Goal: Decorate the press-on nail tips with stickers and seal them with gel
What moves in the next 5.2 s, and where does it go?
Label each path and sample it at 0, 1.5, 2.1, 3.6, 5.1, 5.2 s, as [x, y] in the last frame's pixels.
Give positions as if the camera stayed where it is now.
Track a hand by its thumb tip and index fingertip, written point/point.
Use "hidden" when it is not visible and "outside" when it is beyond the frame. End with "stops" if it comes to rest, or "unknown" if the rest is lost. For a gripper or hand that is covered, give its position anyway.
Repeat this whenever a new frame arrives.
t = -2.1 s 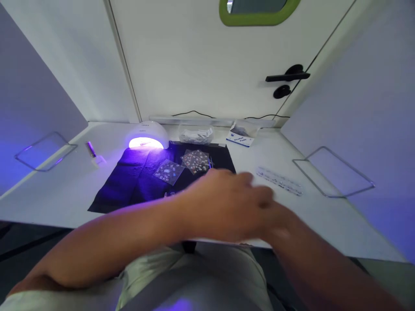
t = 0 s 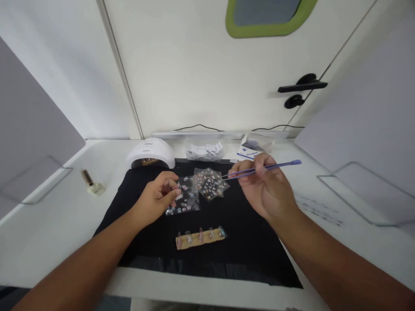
purple tweezers: [263, 169] [257, 168] [256, 168] [268, 195] [275, 218] [276, 217]
clear sticker sheet with white and blue designs: [183, 195] [217, 177] [217, 177] [217, 177] [209, 207] [211, 209]
wooden holder strip with purple-toned nail tips: [148, 162] [144, 163] [144, 169] [73, 223] stops
left hand: [180, 190]/[178, 181] [147, 166]/[143, 162] [146, 173]/[142, 169] [175, 210]/[168, 175] [212, 210]/[218, 202] [212, 211]/[218, 204]
right hand: [253, 160]/[255, 172] [245, 162]/[235, 158] [241, 162]/[232, 156] [253, 193]/[241, 189] [261, 214]/[246, 210] [262, 213]/[246, 209]

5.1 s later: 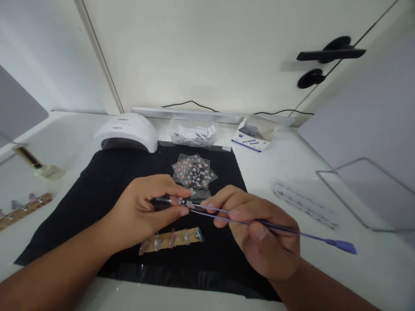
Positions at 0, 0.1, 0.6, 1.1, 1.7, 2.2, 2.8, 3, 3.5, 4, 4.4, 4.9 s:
purple tweezers: [272, 226] [274, 226] [270, 221] [267, 220] [263, 218] [261, 217] [260, 217] [258, 215] [252, 211] [255, 214] [252, 213] [249, 213]
clear sticker sheet with white and blue designs: [187, 201] [188, 203] [191, 208] [192, 210] [191, 212] [192, 212] [190, 212] [190, 212] [190, 213] [190, 214] [189, 218] [184, 224]
left hand: [187, 207]/[196, 198] [187, 208]/[196, 201] [188, 214]/[195, 210] [187, 217]/[195, 212] [187, 217]/[193, 218] [186, 219]/[194, 217] [186, 217]/[192, 216] [185, 219]/[190, 215] [187, 218]/[189, 209] [185, 220]/[189, 208] [184, 223]/[189, 213] [181, 228]/[189, 212]
right hand: [254, 224]/[231, 218] [256, 224]/[231, 218] [253, 219]/[230, 219] [256, 218]/[231, 221] [253, 219]/[228, 220] [258, 218]/[229, 220] [254, 216]/[226, 219] [250, 213]/[225, 218] [248, 206]/[224, 214] [253, 213]/[227, 216] [244, 211]/[221, 216] [240, 211]/[220, 217]

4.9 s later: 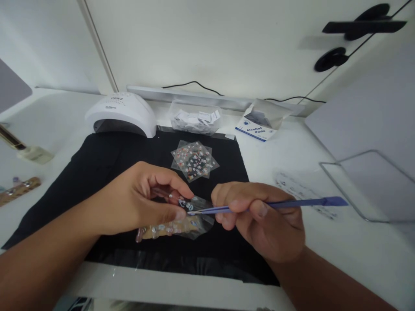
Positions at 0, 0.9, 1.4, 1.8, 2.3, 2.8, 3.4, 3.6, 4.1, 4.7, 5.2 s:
purple tweezers: [270, 206] [270, 208] [273, 210] [257, 213] [243, 229] [238, 219] [237, 216] [235, 214] [235, 215] [217, 216] [206, 206]
clear sticker sheet with white and blue designs: [187, 213] [181, 220] [180, 215] [162, 173] stops
left hand: [184, 218]/[194, 201] [183, 216]/[195, 196] [181, 209]/[191, 189] [165, 162]/[165, 153] [159, 214]/[162, 213] [165, 211]/[161, 218] [163, 211]/[161, 217] [163, 210]/[161, 218] [154, 206]/[161, 209] [152, 233]/[152, 212] [153, 228]/[152, 219]
right hand: [256, 203]/[233, 210] [254, 204]/[231, 211] [257, 207]/[233, 217] [239, 203]/[217, 212] [233, 215]/[205, 227] [228, 212]/[203, 215] [227, 210]/[203, 212] [226, 207]/[202, 207] [224, 206]/[203, 213] [191, 213]/[177, 223] [185, 208]/[176, 219]

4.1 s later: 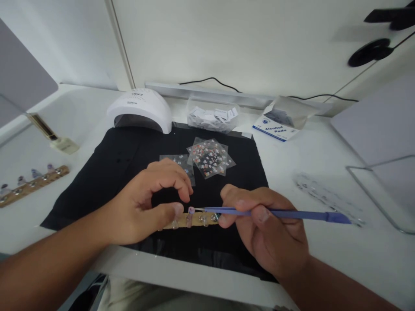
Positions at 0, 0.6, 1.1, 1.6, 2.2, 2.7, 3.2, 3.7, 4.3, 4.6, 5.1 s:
purple tweezers: [271, 213] [245, 214] [232, 203] [223, 198] [223, 197] [224, 196] [224, 197] [224, 196] [237, 181] [240, 179] [255, 175]
left hand: [179, 200]/[186, 203] [171, 226]/[171, 207] [173, 222]/[172, 213] [172, 222]/[170, 215] [172, 223]/[171, 215] [172, 223]/[171, 215] [171, 227]/[173, 214] [169, 227]/[176, 225] [164, 215]/[181, 222] [167, 214]/[180, 224] [155, 196]/[173, 194]
right hand: [257, 204]/[235, 210] [214, 210]/[202, 218] [209, 204]/[199, 214] [206, 200]/[196, 210] [204, 199]/[197, 210] [204, 198]/[198, 209] [204, 198]/[197, 209] [205, 198]/[199, 207] [224, 175]/[218, 183] [230, 171]/[223, 180] [247, 164]/[240, 175]

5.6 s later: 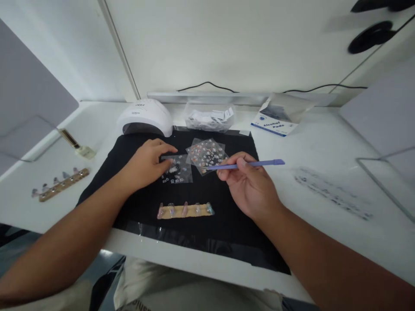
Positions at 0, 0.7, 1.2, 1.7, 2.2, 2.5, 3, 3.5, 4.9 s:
purple tweezers: [245, 165] [247, 164] [244, 185] [236, 186] [245, 180] [241, 190] [243, 188] [242, 189] [240, 184]
clear sticker sheet with white and blue designs: [176, 169] [180, 166] [180, 177] [180, 168] [193, 150] [185, 155] [177, 158] [178, 162] [179, 166]
left hand: [173, 157]/[178, 150] [179, 174]/[184, 147] [180, 167]/[183, 149] [178, 159]/[178, 134] [188, 183]/[191, 154] [190, 181]/[192, 158] [186, 181]/[193, 164] [184, 180]/[189, 172] [179, 182]/[188, 181]
right hand: [237, 154]/[231, 163] [237, 154]/[232, 164] [231, 184]/[219, 188] [223, 185]/[209, 184] [247, 175]/[228, 175] [239, 192]/[219, 186] [240, 189]/[220, 182] [235, 189]/[216, 185] [236, 185]/[215, 185]

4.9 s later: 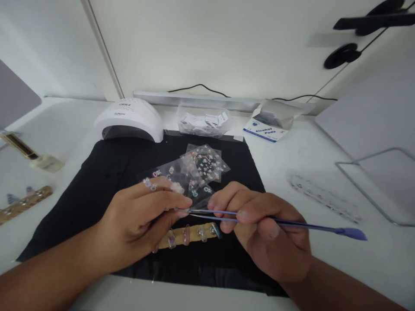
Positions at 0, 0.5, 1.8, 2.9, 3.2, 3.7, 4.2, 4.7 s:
purple tweezers: [278, 222] [273, 218] [274, 219] [235, 189] [242, 188] [225, 182] stops
clear sticker sheet with white and blue designs: [178, 184] [177, 184] [178, 184] [189, 187] stops
left hand: [178, 205]/[190, 204] [181, 206]/[190, 204] [185, 209]/[191, 191] [199, 241]/[198, 227] [198, 244]/[195, 230] [201, 240]/[196, 235] [200, 238]/[196, 236] [200, 236]/[194, 238]
right hand: [267, 221]/[240, 223] [262, 214]/[237, 215] [257, 212]/[238, 218] [219, 192]/[218, 196] [223, 189]/[223, 193] [212, 189]/[213, 192] [210, 190]/[212, 193] [210, 193]/[211, 194]

